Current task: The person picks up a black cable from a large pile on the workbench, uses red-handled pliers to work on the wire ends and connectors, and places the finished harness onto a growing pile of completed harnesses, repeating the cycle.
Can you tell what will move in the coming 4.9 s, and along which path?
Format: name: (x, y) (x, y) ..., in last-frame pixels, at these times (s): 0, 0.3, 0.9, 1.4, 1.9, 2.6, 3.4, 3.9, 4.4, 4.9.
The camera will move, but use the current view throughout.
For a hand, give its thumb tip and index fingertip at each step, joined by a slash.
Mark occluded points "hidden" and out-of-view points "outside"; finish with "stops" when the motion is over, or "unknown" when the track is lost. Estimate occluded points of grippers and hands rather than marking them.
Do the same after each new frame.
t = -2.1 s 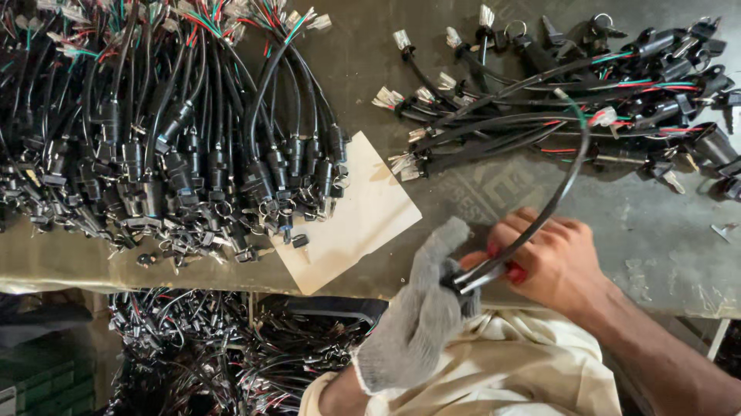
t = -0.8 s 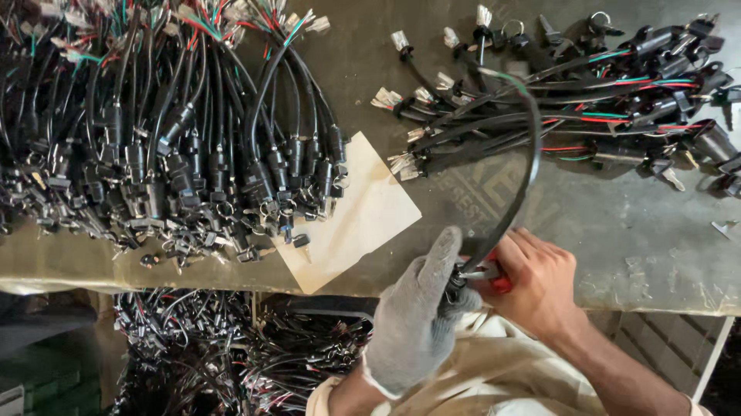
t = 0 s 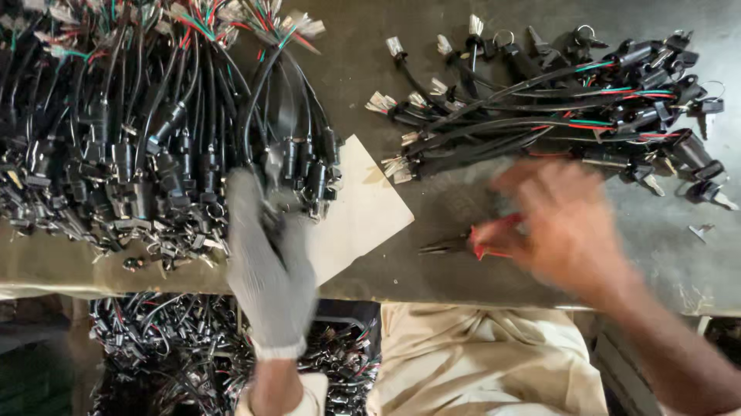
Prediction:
red-handled pliers: (480, 239) (496, 236) stops
black key-switch cable harness: (284, 156) (291, 135) hidden hidden hidden hidden hidden hidden hidden hidden
black key-switch cable harness: (550, 75) (557, 82) (571, 185) (442, 333) (407, 294) (566, 339) (404, 291) (380, 263) (397, 230) (386, 304)
left hand: (320, 212)/(241, 167) (423, 238)/(391, 182) (505, 256)/(486, 213) (451, 269)/(465, 260) (370, 306)/(406, 276) (508, 367)/(500, 341) (453, 299)/(447, 268) (469, 293)/(449, 264) (473, 286)/(463, 263) (463, 331)/(469, 304)
right hand: (484, 240)/(509, 187) (582, 85)/(585, 69) (523, 230)/(506, 226) (446, 366)/(427, 360) (437, 313)/(451, 310) outside/(704, 332) (480, 293)/(479, 245) (489, 286)/(468, 251) (479, 278)/(472, 250) (464, 323)/(470, 337)

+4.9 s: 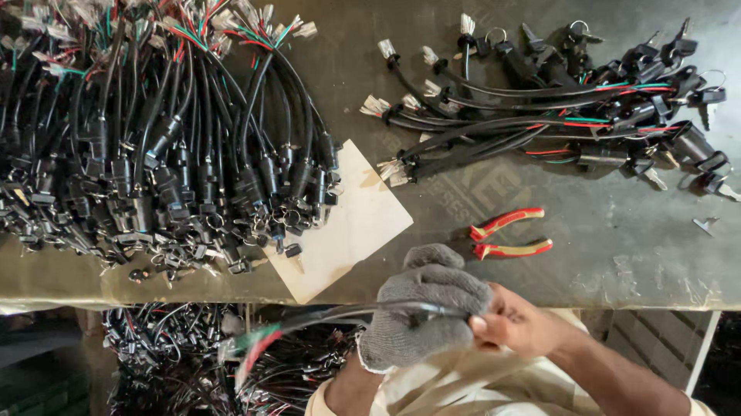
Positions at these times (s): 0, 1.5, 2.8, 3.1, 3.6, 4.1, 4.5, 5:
red-handled pliers: (493, 237) (486, 274) (481, 281) (480, 278) (468, 277) (505, 221) stops
black key-switch cable harness: (388, 307) (502, 217) (505, 206) (503, 200) (501, 215) (250, 128) (250, 128) hidden
black key-switch cable harness: hidden (556, 95) (556, 95) (556, 95) (556, 95) (559, 91) (705, 55) (712, 160)
left hand: (465, 332)/(470, 305) (456, 308)/(444, 253) (443, 295)/(438, 256) (459, 301)/(434, 242) (456, 294)/(424, 241) (373, 225)/(313, 175) (510, 255)/(490, 197) (540, 228)/(520, 170)
right hand: (469, 322)/(475, 336) (465, 281)/(473, 252) (489, 288)/(497, 272) (487, 284)/(490, 267) (461, 279)/(470, 234) (569, 98)/(585, 76) (673, 90)/(689, 76) (699, 191)/(677, 193)

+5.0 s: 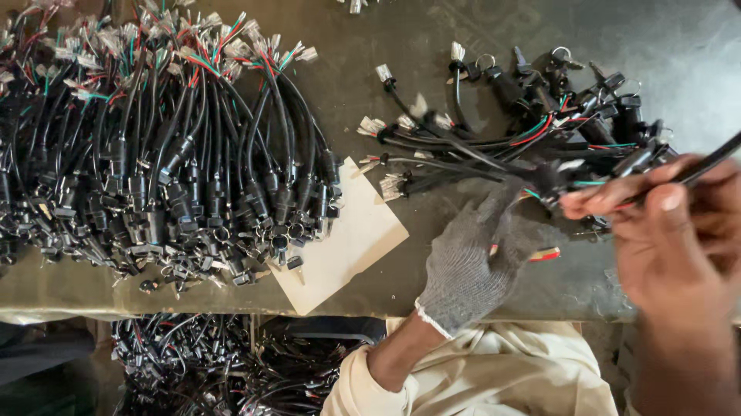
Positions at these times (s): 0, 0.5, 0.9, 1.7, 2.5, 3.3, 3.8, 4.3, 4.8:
black key-switch cable harness: (683, 176) (649, 191) (504, 281) (552, 349) (411, 266) (397, 290) (395, 286) (388, 272) (396, 302)
left hand: (531, 241)/(510, 185) (529, 282)/(514, 243) (449, 293)/(466, 279) (553, 384)/(527, 337) (446, 274)/(443, 253) (469, 299)/(451, 256) (461, 290)/(448, 263) (458, 288)/(454, 266) (459, 330)/(468, 299)
right hand: (679, 205)/(660, 207) (628, 232)/(610, 226) (491, 356)/(469, 331) (643, 399)/(599, 349) (464, 284)/(486, 243) (480, 300)/(478, 264) (474, 296)/(470, 260) (469, 286)/(463, 286) (466, 331)/(466, 328)

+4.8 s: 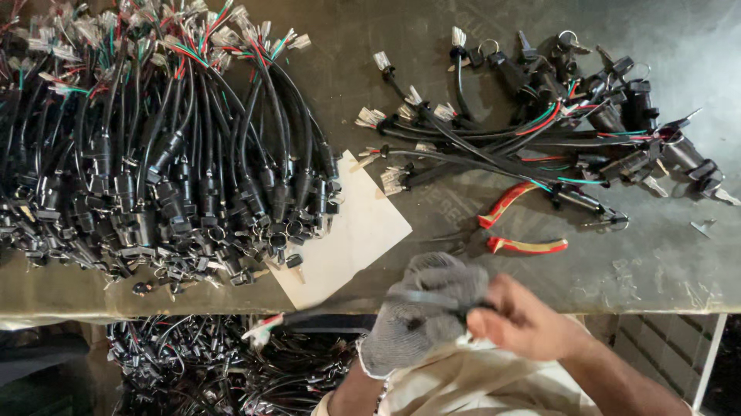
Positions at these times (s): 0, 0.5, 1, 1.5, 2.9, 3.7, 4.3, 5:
red-handled pliers: (498, 231) (498, 231) (498, 238) (491, 275) (492, 295) (508, 298) (485, 233) (485, 233)
black key-switch cable harness: (399, 299) (414, 227) (428, 185) (516, 215) (504, 214) (526, 242) (175, 163) hidden
left hand: (466, 327)/(475, 295) (477, 293)/(464, 287) (441, 285)/(447, 259) (465, 318)/(462, 278) (452, 311)/(439, 273) (474, 342)/(486, 290) (292, 214)/(193, 191) (563, 283)/(540, 228)
right hand: (470, 325)/(470, 322) (486, 272)/(494, 261) (496, 262)/(505, 221) (488, 282)/(484, 262) (484, 299)/(507, 278) (492, 301)/(485, 270) (522, 181)/(542, 157) (655, 207)/(615, 227)

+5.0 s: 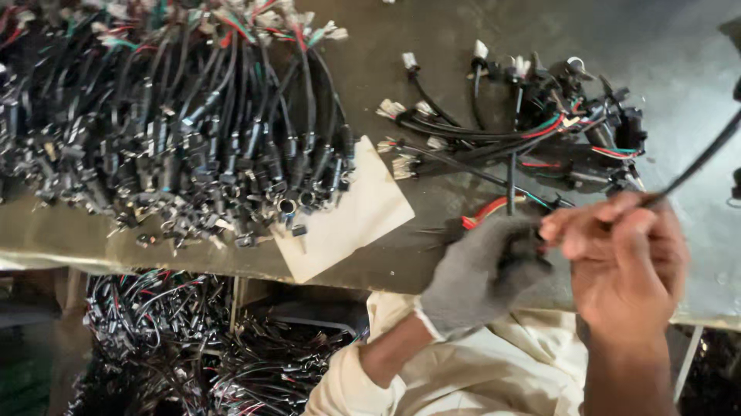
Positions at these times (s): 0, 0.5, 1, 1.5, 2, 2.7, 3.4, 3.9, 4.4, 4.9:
black key-switch cable harness: (654, 199) (472, 275) (409, 265) (575, 328) (365, 218) (572, 290) (385, 255) (394, 209) (399, 218) (388, 264)
black key-switch cable harness: (512, 173) (512, 173) (512, 173) (512, 173) (571, 228) hidden hidden hidden hidden hidden
left hand: (550, 280)/(535, 229) (470, 242)/(494, 227) (405, 267)/(434, 249) (522, 344)/(533, 325) (356, 248)/(387, 259) (497, 310)/(500, 307) (452, 264)/(446, 236) (468, 260)/(453, 235) (467, 269)/(471, 231) (462, 299)/(465, 287)
right hand: (639, 214)/(603, 231) (479, 267)/(499, 262) (420, 301)/(426, 296) (676, 281)/(632, 267) (563, 217)/(592, 214) (709, 226)/(673, 253) (476, 267)/(471, 232) (476, 267)/(471, 234) (469, 283)/(470, 273) (469, 316)/(443, 301)

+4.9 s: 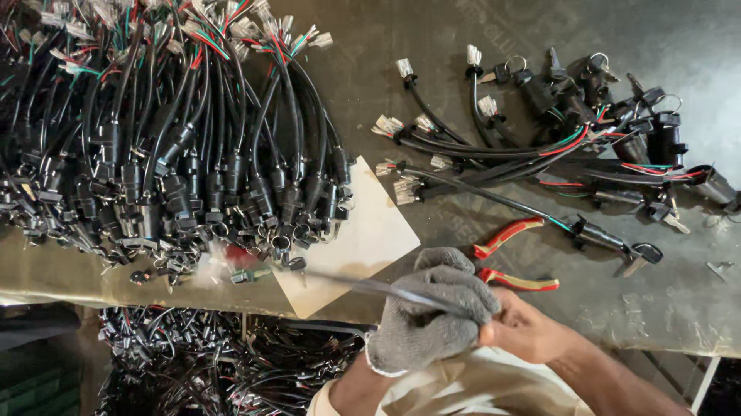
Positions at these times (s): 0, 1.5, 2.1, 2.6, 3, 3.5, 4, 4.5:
red-handled pliers: (494, 261) (500, 279) (486, 286) (478, 292) (503, 297) (491, 262) stops
black key-switch cable harness: (394, 291) (523, 254) (502, 213) (510, 207) (545, 262) (219, 146) (219, 146) hidden
black key-switch cable harness: (519, 207) (519, 207) (519, 207) (519, 207) (519, 207) (515, 198) (630, 271) (506, 346)
left hand: (477, 340)/(479, 323) (462, 336)/(460, 254) (466, 308)/(445, 257) (455, 296)/(435, 249) (466, 336)/(475, 272) (284, 207)/(204, 179) (562, 319)/(551, 281) (467, 299)/(484, 269)
right hand: (484, 336)/(455, 316) (477, 280)/(495, 262) (491, 288)/(501, 271) (471, 308)/(484, 277) (477, 299)/(482, 268) (502, 218)/(529, 194) (705, 264)/(658, 266) (528, 329)/(536, 296)

